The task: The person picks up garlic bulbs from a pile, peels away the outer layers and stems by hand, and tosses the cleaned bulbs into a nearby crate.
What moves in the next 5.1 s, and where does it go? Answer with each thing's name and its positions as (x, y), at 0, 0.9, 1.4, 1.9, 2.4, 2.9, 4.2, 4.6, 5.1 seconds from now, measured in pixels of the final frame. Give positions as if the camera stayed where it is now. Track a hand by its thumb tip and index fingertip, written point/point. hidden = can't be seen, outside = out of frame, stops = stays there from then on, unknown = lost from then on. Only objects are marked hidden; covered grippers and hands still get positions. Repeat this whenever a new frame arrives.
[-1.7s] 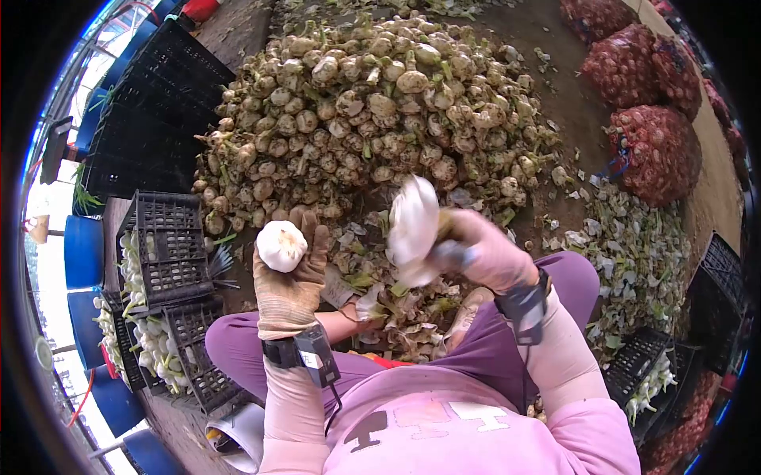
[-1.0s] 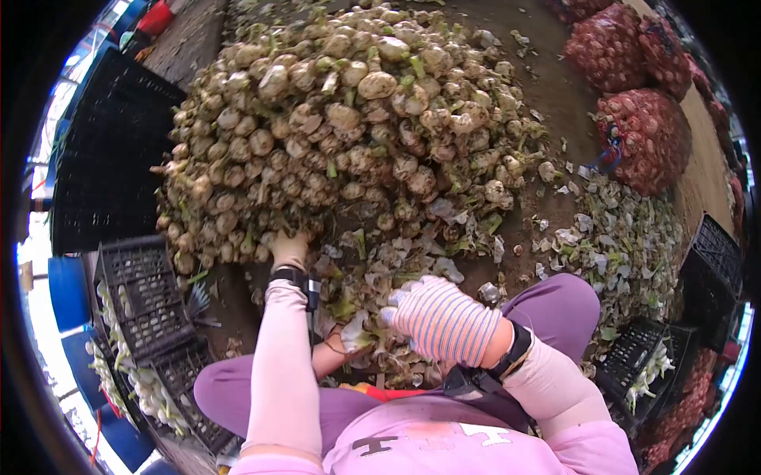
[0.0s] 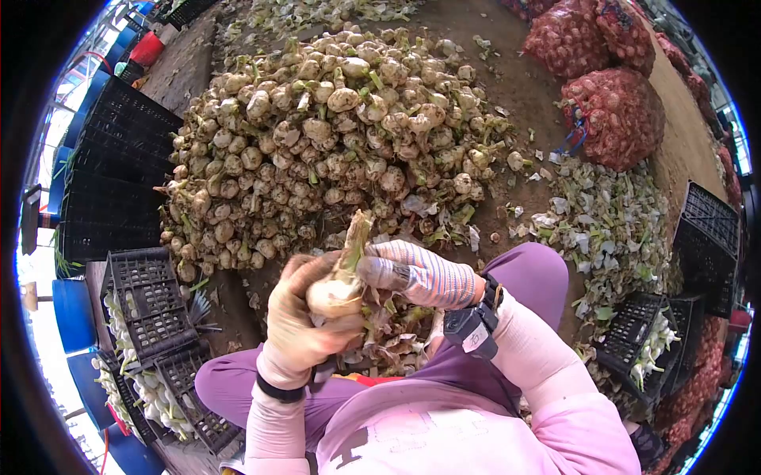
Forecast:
garlic bulb: (334, 294) (333, 292) (328, 255) (302, 301) (264, 307) (296, 298) (270, 312) (169, 332) hidden
left hand: (352, 304)/(330, 247) (319, 287)/(314, 237) (315, 261)/(323, 230) (262, 291)/(287, 238) (234, 284)/(260, 251) (276, 298)/(285, 260) (258, 334)/(228, 317) (163, 346)/(164, 331) (187, 251)/(195, 241)
right hand: (369, 274)/(351, 271) (360, 271)/(342, 270) (352, 264)/(333, 258) (361, 252)/(351, 247) (329, 325)/(306, 284) (317, 329)/(308, 307) (312, 281)/(295, 262) (338, 302)/(315, 303) (320, 310)/(331, 288)

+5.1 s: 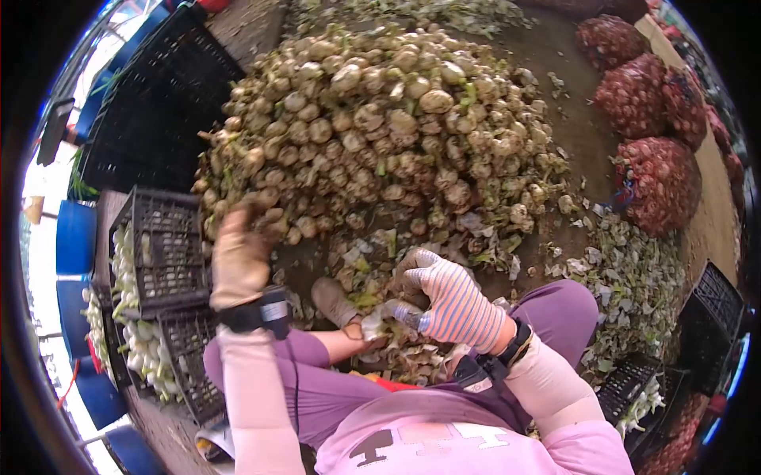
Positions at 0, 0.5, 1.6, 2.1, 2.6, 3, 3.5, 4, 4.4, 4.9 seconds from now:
garlic bulb: hidden (409, 164) (443, 314) (432, 286) (325, 246) (381, 276) (402, 305) hidden hidden hidden
left hand: (242, 210)/(252, 202) (408, 181)/(397, 147) (462, 311)/(444, 247) (452, 288)/(438, 271) (290, 245)/(305, 240) (344, 267)/(372, 262) (367, 315)/(366, 297) (206, 295)/(207, 271) (442, 177)/(423, 170) (474, 255)/(472, 213)
right hand: (395, 311)/(409, 291) (457, 247)/(451, 223) (484, 284)/(462, 263) (469, 268)/(454, 252) (464, 320)/(442, 299) (411, 304)/(414, 278) (408, 273)/(405, 268) (427, 325)/(416, 306) (463, 262)/(475, 246) (476, 233)/(469, 231)

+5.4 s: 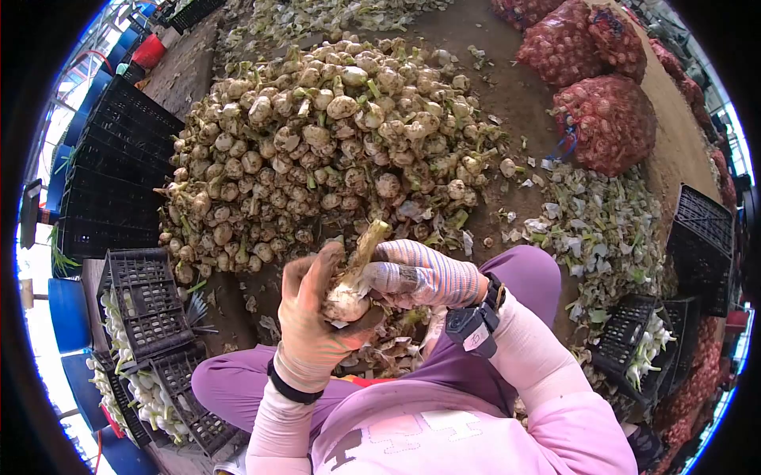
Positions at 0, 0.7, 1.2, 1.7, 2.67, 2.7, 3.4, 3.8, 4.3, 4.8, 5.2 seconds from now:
garlic bulb: (345, 299) (328, 290) (351, 288) (334, 247) (337, 266) (338, 267) (340, 271) (339, 273) (339, 275) (341, 291) (342, 301)
left hand: (366, 308)/(345, 252) (357, 294)/(314, 241) (358, 296)/(344, 251) (311, 258)/(326, 230) (342, 270)/(332, 246) (346, 268)/(333, 245) (315, 274)/(318, 258) (330, 270)/(331, 239) (322, 300)/(320, 262) (315, 308)/(322, 281) (318, 313)/(325, 290)
right hand: (374, 291)/(350, 282) (374, 283)/(344, 272) (368, 264)/(356, 252) (368, 251)/(349, 236) (361, 258)/(355, 254) (362, 254)/(357, 248) (369, 230)/(361, 224) (366, 227)/(354, 222) (384, 232)/(373, 224) (361, 306)/(368, 274) (355, 316)/(377, 305)

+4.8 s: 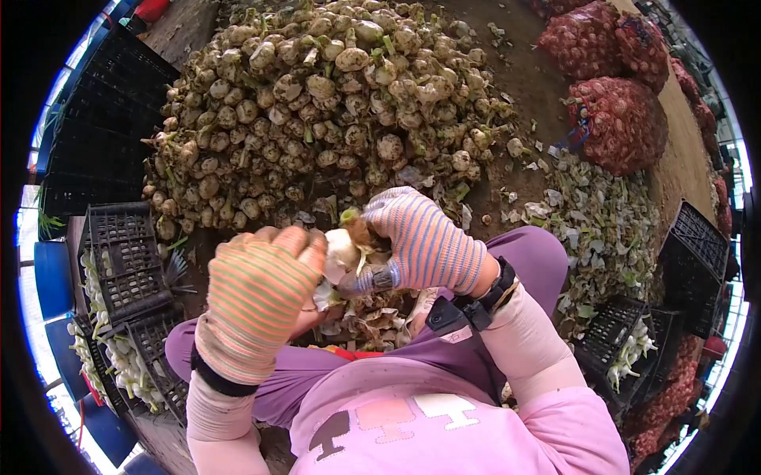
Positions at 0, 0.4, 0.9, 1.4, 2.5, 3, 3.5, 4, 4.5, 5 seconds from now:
garlic bulb: (338, 254) (338, 266) (319, 280) (283, 225) (311, 260) (302, 267) (315, 266) (285, 276) (106, 374) hidden
left hand: (306, 272)/(317, 240) (309, 278)/(319, 252) (300, 291)/(309, 259) (271, 254)/(283, 251) (300, 289)/(301, 283) (305, 298)/(302, 296) (317, 302)/(308, 292) (270, 303)/(284, 295) (105, 376)/(102, 362) (312, 398)/(315, 354)
right hand: (358, 273)/(368, 237) (352, 285)/(376, 273) (378, 289)/(375, 287) (341, 255)/(346, 217) (324, 307)/(341, 253) (327, 267)/(348, 255) (332, 278)/(337, 266) (337, 217)/(339, 225) (332, 245)/(322, 236) (272, 391)/(265, 295)

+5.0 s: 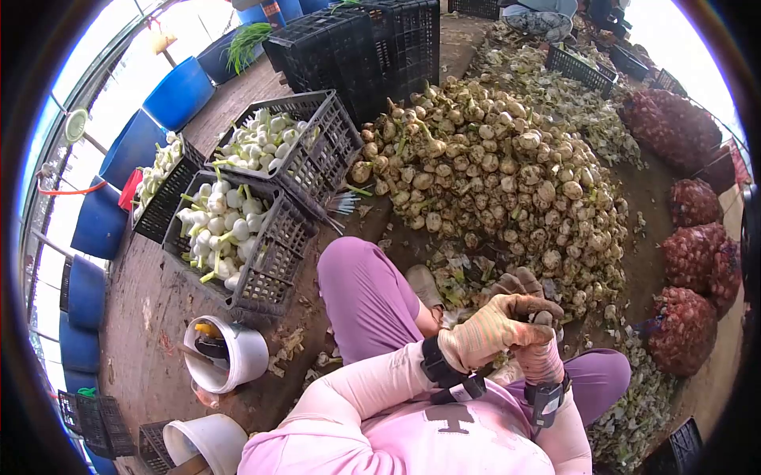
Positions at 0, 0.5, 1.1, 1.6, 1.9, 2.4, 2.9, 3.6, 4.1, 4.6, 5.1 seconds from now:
garlic bulb: hidden hidden hidden hidden hidden hidden hidden (589, 318) (565, 309) (578, 294) (568, 298)
bunch of garlic peels: hidden hidden (549, 349) (504, 320) (583, 356) (634, 346) hidden hidden hidden hidden hidden
left hand: (546, 335)/(556, 315) (524, 376)/(549, 364) (561, 297)/(564, 299) (488, 314)/(471, 285) (548, 376)/(547, 358) (535, 317)/(543, 301) (544, 328)/(548, 317) (578, 324)/(599, 310) (560, 317)/(584, 299) (570, 304)/(585, 269) (556, 295)/(583, 278)
right hand: (543, 314)/(519, 275) (549, 390)/(504, 338) (632, 359)/(625, 285) (672, 326)/(655, 299) (685, 344)/(673, 307) (641, 320)/(642, 308) (623, 318)/(622, 310) (606, 313)/(590, 312) (574, 311)/(564, 311) (598, 296)/(587, 287) (582, 293)/(577, 284)

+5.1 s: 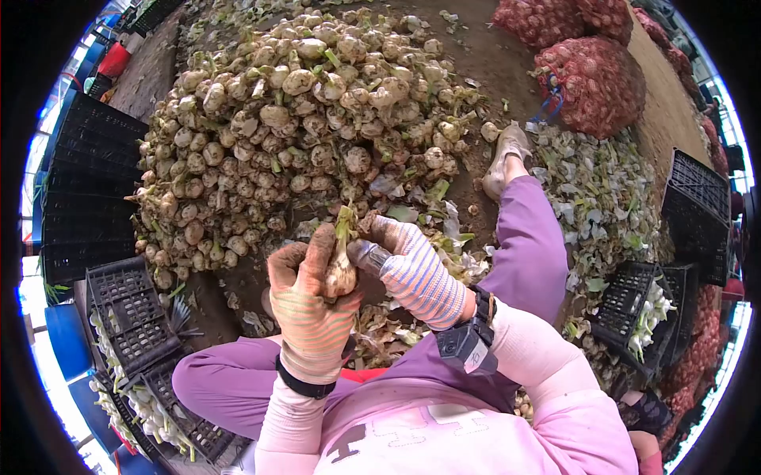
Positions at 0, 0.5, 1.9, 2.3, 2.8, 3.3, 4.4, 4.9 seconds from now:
garlic bulb: (338, 274) (341, 287) (316, 285) (332, 286) (318, 268) (296, 274) (323, 270) (329, 282)
left hand: (332, 270)/(328, 233) (375, 290)/(341, 238) (357, 286)/(311, 237) (368, 288)/(331, 233) (312, 283)/(311, 230) (303, 285)/(298, 234) (341, 286)/(316, 235) (333, 303)/(320, 245)
right hand: (350, 251)/(336, 240) (350, 282)/(334, 279) (355, 290)/(324, 241) (361, 279)/(336, 231) (368, 244)/(350, 221) (361, 249)/(345, 197) (361, 229)/(348, 201) (354, 270)/(326, 235)

